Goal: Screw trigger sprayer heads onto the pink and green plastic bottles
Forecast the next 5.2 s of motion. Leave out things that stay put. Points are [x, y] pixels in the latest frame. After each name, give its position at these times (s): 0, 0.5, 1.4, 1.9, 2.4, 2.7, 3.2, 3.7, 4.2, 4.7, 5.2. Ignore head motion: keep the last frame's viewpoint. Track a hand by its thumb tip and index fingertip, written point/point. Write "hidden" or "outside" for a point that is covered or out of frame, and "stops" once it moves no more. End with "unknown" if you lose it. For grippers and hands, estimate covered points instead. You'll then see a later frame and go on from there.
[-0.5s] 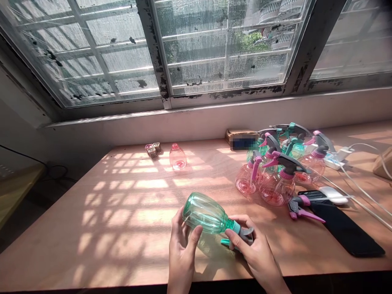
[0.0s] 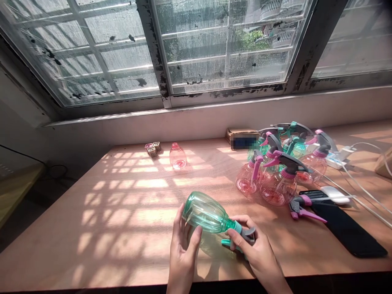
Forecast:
left hand: [197, 223]/[185, 204] [196, 223]/[186, 210] [198, 225]/[187, 206] [198, 228]/[184, 215] [202, 227]/[189, 209] [198, 228]/[183, 208] [199, 225]/[187, 208] [201, 228]/[188, 208] [198, 227]/[186, 213] stops

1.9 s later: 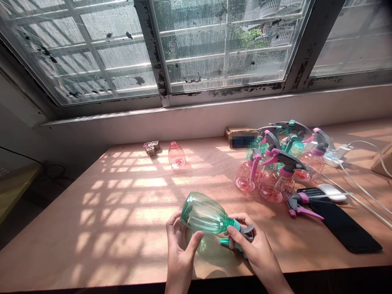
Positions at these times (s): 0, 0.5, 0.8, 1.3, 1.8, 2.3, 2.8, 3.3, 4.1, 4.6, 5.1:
left hand: [197, 226]/[183, 213] [201, 225]/[188, 207] [197, 226]/[182, 207] [198, 224]/[186, 207] [200, 227]/[187, 207] [197, 225]/[185, 212] [198, 226]/[186, 209] [198, 223]/[184, 210] [196, 230]/[183, 213] [201, 227]/[189, 206] [195, 226]/[184, 205]

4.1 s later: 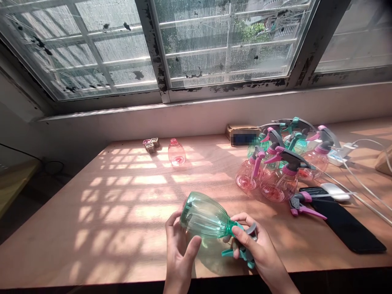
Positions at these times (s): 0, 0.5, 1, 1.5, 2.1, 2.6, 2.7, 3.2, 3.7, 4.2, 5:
left hand: [196, 229]/[183, 212] [201, 225]/[189, 204] [195, 225]/[183, 203] [202, 239]/[180, 216] [201, 234]/[183, 206] [200, 228]/[185, 208] [200, 228]/[186, 206] [200, 228]/[184, 211] [199, 227]/[185, 207] [200, 227]/[184, 211] [204, 232]/[186, 205]

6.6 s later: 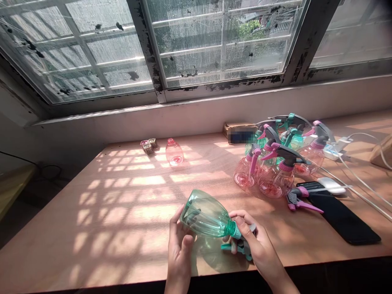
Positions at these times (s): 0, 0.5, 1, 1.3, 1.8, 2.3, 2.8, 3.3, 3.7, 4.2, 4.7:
green plastic bottle: [205, 214] [204, 215] [201, 218] [199, 219] [200, 219] [199, 219] [200, 222] [202, 218] [202, 218] [201, 218] [195, 214]
teal and grey trigger sprayer head: [244, 241] [244, 241] [242, 243] [240, 245] [241, 245] [241, 244] [241, 244] [247, 245] [246, 245] [245, 245] [239, 234]
left hand: [188, 229]/[185, 209] [200, 225]/[187, 207] [200, 237]/[184, 208] [196, 221]/[182, 207] [196, 221]/[183, 207] [196, 223]/[182, 207] [200, 230]/[182, 209] [198, 222]/[186, 207] [197, 222]/[185, 206] [196, 222]/[185, 206] [186, 218]/[180, 207]
right hand: [236, 216]/[227, 218] [236, 217]/[227, 215] [233, 218]/[224, 220] [229, 223]/[219, 224] [231, 225]/[221, 224] [231, 225]/[218, 221] [233, 219]/[217, 218] [242, 218]/[223, 218] [235, 219]/[222, 217] [233, 219]/[222, 219] [234, 223]/[224, 217]

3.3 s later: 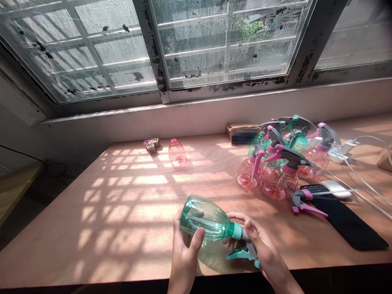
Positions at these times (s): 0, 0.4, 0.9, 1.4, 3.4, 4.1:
green plastic bottle: [204, 218] [204, 218] [203, 218] [196, 215] [257, 200] [255, 192]
teal and grey trigger sprayer head: [249, 246] [248, 246] [247, 246] [241, 235] [279, 183] [272, 172]
left hand: [200, 222]/[187, 207] [199, 222]/[187, 206] [198, 222]/[187, 206] [188, 218]/[182, 207] [217, 231]/[221, 228] [216, 233]/[221, 230]
right hand: [244, 219]/[225, 219] [237, 220]/[224, 218] [235, 219]/[223, 220] [236, 224]/[225, 218] [250, 207]/[275, 190] [272, 213]/[290, 194]

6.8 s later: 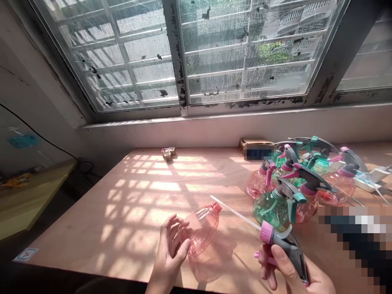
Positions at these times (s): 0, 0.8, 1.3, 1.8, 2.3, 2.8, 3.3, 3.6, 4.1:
pink plastic bottle: [200, 229] [187, 235] [203, 236] [216, 228] [212, 221] [214, 221] [216, 226] stops
left hand: [185, 234]/[175, 218] [161, 224]/[172, 215] [176, 222]/[184, 214] [210, 233]/[194, 211] [208, 232]/[192, 210] [208, 228]/[194, 210] [213, 236]/[193, 210] [219, 239]/[196, 210] [212, 234]/[200, 212]

